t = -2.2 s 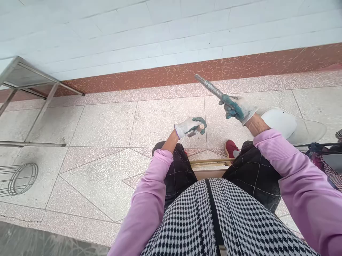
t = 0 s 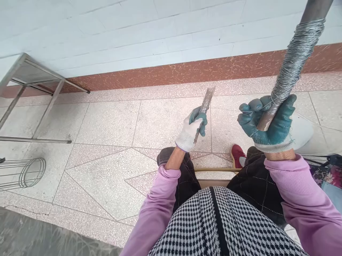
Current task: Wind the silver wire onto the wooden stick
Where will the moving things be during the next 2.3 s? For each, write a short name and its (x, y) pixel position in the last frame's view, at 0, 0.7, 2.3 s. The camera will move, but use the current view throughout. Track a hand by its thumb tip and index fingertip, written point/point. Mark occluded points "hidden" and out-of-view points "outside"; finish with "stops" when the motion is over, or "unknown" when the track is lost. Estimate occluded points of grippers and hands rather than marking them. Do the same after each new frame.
wooden stick wound with silver wire: (295, 58) (279, 63) (214, 104)
mostly bare wooden stick: (203, 114) (182, 122) (187, 108)
left hand: (207, 117)/(206, 110) (174, 102)/(186, 98) (218, 123)/(218, 116)
right hand: (292, 94)/(265, 109) (287, 87)/(265, 101) (214, 107)/(218, 115)

